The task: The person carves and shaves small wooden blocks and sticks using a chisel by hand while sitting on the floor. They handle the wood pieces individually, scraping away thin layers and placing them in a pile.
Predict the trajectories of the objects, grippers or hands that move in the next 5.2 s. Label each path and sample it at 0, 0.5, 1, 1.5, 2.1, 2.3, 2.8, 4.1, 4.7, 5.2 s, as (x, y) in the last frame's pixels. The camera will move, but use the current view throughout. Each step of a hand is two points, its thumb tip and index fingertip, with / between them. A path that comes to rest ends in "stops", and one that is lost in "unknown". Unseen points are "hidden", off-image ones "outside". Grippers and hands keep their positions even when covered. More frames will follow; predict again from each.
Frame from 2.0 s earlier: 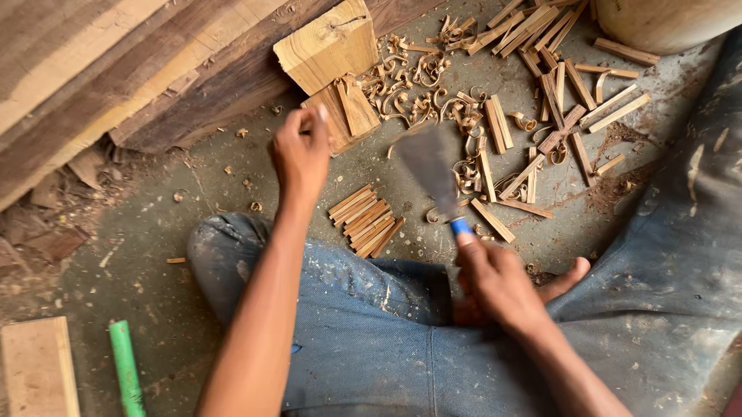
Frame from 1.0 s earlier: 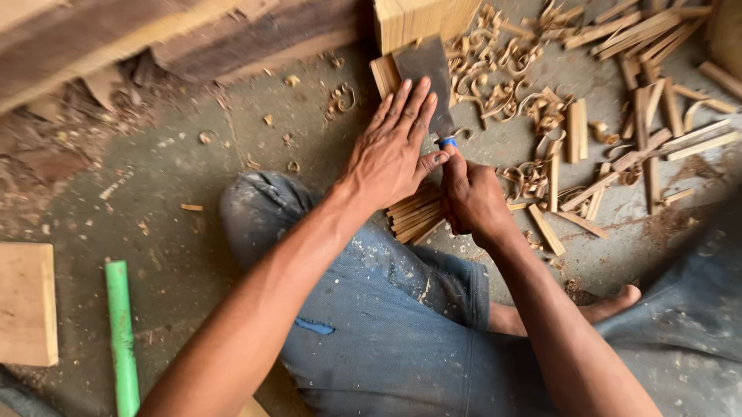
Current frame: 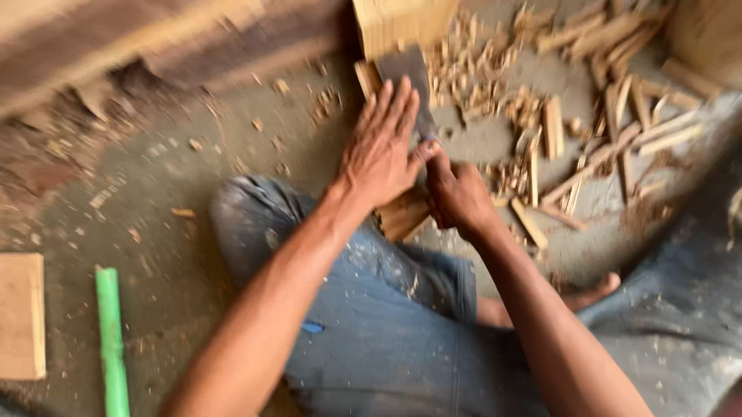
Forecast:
wide chisel with blue-collared wooden handle: (428, 137) (614, 266) (598, 249) (598, 248) (596, 247) (597, 247) (597, 250) (615, 246) (686, 270) (676, 270)
thin wooden stick: (402, 65) (402, 58) (407, 137) (413, 168) (415, 169) (406, 169) (380, 164) (385, 175) stops
left hand: (434, 144)/(414, 92) (417, 61)/(394, 58) (398, 126)/(404, 117) (401, 160)/(411, 146) (405, 159)/(410, 148) (406, 163)/(405, 149) (374, 168)/(376, 158) (376, 168)/(370, 157) (580, 126)/(588, 93) (569, 136)/(558, 122)
right hand: (438, 151)/(437, 198) (620, 280)/(572, 296) (606, 270)/(561, 288) (607, 269)/(564, 287) (603, 265)/(562, 285) (605, 268)/(563, 287) (606, 271)/(563, 289) (629, 268)/(583, 286) (655, 296)/(635, 308) (644, 296)/(628, 307)

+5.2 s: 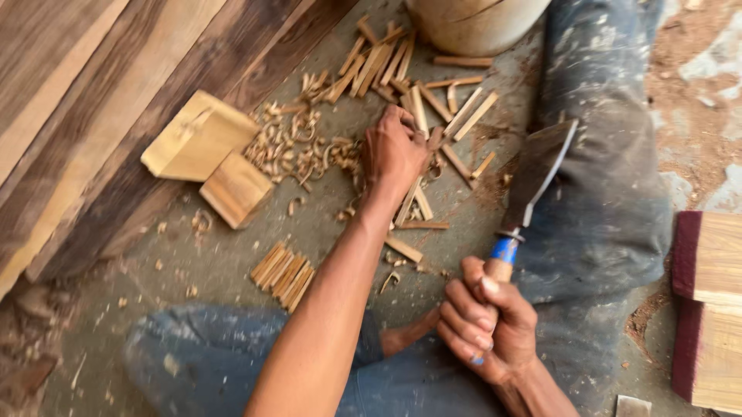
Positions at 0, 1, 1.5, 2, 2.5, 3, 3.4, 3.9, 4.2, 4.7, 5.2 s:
wide chisel with blue-collared wooden handle: (508, 239) (505, 238) (486, 234) (483, 232) (477, 230) (436, 239) (351, 266) (302, 272) (311, 273) (281, 229) (316, 284)
thin wooden stick: (415, 122) (403, 172) (354, 242) (359, 267) (228, 191) (223, 186) (213, 191) stops
left hand: (425, 138)/(411, 131) (410, 177)/(408, 151) (377, 244)/(364, 215) (363, 237)/(362, 220) (241, 196)/(234, 193) (248, 191)/(246, 192) (208, 186)/(226, 192) (290, 274)/(280, 238) (285, 268)/(289, 238) (269, 231)/(256, 192) (320, 298)/(284, 255)
right hand: (487, 278)/(486, 292) (484, 273)/(487, 292) (472, 265)/(476, 281) (470, 261)/(476, 282) (467, 260)/(471, 277) (435, 279)/(432, 287) (352, 305)/(361, 281) (303, 292)/(319, 301) (316, 288)/(331, 306) (285, 239)/(298, 264) (338, 294)/(351, 323)

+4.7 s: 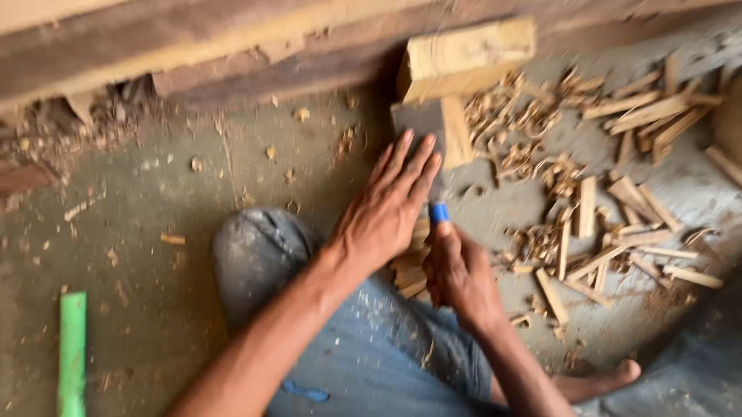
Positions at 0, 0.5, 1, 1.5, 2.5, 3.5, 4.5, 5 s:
wide chisel with blue-collared wooden handle: (437, 205) (452, 286) (449, 269) (452, 232) (486, 250) (492, 289) (445, 195) (590, 307)
left hand: (413, 195)/(435, 151) (469, 310)/(446, 241) (464, 294)/(442, 223) (464, 251)/(441, 192) (439, 238)/(442, 222) (412, 107)/(411, 120) (452, 217)/(437, 155) (428, 145)/(406, 135)
right hand: (445, 221)/(430, 250) (464, 307)/(451, 337) (458, 284)/(443, 315) (461, 245)/(456, 291) (494, 263)/(483, 308) (501, 305)/(485, 344) (454, 205)/(442, 243) (602, 326)/(558, 343)

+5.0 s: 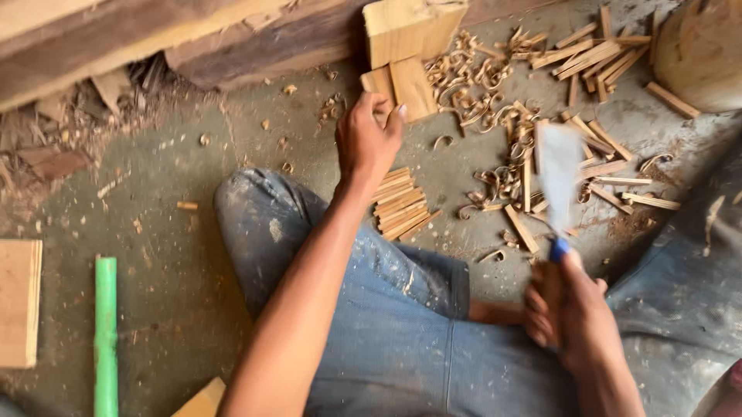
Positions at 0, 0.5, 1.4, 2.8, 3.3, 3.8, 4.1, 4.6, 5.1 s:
wide chisel with blue-collared wooden handle: (560, 240) (575, 241) (574, 237) (587, 257) (599, 249) (607, 246) (622, 252) (618, 251) (614, 245)
thin wooden stick: (393, 90) (382, 131) (385, 175) hidden hidden hidden hidden hidden hidden
bunch of wooden sticks: (591, 58) (591, 58) (591, 58) (558, 80) (531, 143) (519, 117) stops
thin wooden stick: hidden hidden hidden hidden hidden hidden hidden (559, 164) (534, 175)
left hand: (402, 110)/(383, 104) (371, 145)/(371, 133) (372, 172)/(376, 166) (557, 110)/(577, 70) (530, 151)/(545, 141) (554, 129)/(571, 116) (544, 148)/(545, 158) (552, 149)/(558, 131) (512, 164)/(515, 147)
right hand: (572, 255)/(535, 277) (588, 255)/(548, 276) (588, 249)/(546, 269) (592, 277)/(560, 286) (603, 267)/(567, 275) (615, 261)/(574, 272) (629, 267)/(591, 275) (625, 266)/(587, 274) (625, 260)/(584, 268)

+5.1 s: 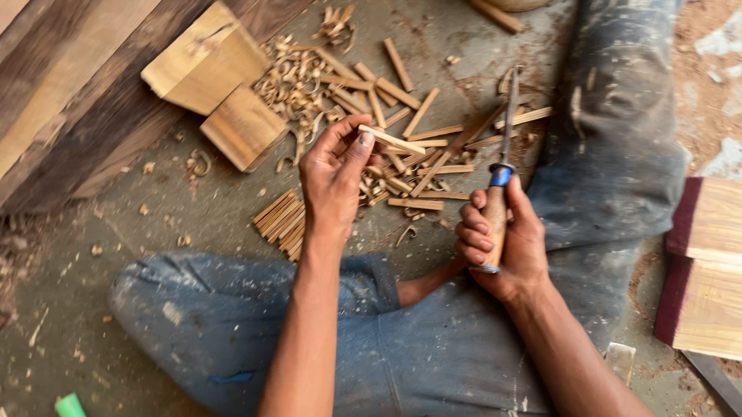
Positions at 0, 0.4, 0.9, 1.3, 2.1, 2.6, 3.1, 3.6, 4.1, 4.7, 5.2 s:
wide chisel with blue-collared wooden handle: (502, 169) (500, 166) (498, 165) (499, 165) (489, 167) (360, 224) (317, 220) (315, 218) (315, 218) (336, 231) (366, 218)
thin wooden stick: (392, 140) (370, 179) (364, 164) (330, 173) (235, 116) (238, 117) (234, 118) (212, 121) stops
left hand: (369, 139)/(367, 120) (364, 170)/(354, 145) (358, 179)/(346, 161) (324, 171)/(315, 164) (251, 127)/(251, 133) (263, 118)/(258, 125) (269, 115)/(255, 127) (317, 220)/(283, 180) (316, 226)/(282, 177) (322, 245)/(308, 203) (263, 134)/(258, 135)
right hand: (519, 178)/(484, 203) (518, 173)/(484, 199) (517, 171)/(484, 198) (518, 171)/(485, 198) (504, 176)/(473, 205) (362, 248)/(366, 255) (315, 233)/(333, 254) (324, 229)/(340, 265) (327, 228)/(333, 258) (346, 238)/(358, 275) (369, 235)/(374, 257)

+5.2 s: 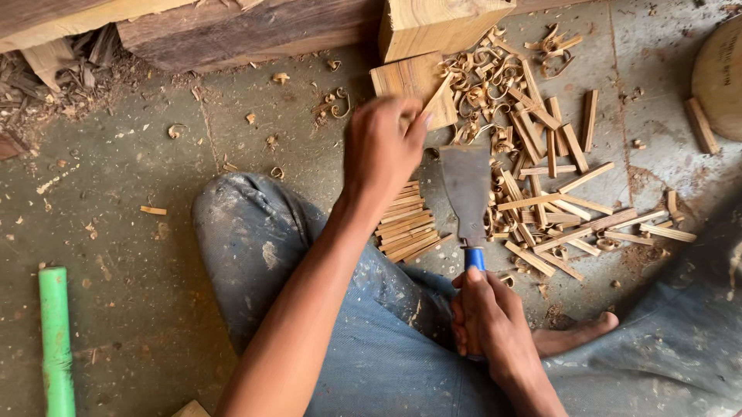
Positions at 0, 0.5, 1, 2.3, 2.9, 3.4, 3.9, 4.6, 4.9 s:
wide chisel with blue-collared wooden handle: (473, 249) (471, 250) (442, 228) (442, 170) (456, 248) (445, 223) (439, 175) (434, 159) (431, 157)
thin wooden stick: (436, 97) (422, 85) (423, 85) hidden (424, 90) (424, 90) hidden hidden hidden
left hand: (422, 115)/(417, 114) (424, 91)/(415, 100) (425, 89)/(404, 91) (448, 185)/(434, 115) (469, 271)/(449, 200) (457, 237)/(437, 169) (448, 189)/(433, 131) (441, 171)/(428, 115) (444, 166)/(425, 112)
right hand: (474, 269)/(456, 287) (474, 273)/(456, 287) (449, 247)/(432, 268) (448, 194)/(435, 233) (463, 270)/(445, 298) (453, 242)/(437, 274) (450, 191)/(442, 232) (443, 177)/(429, 219) (442, 175)/(429, 219)

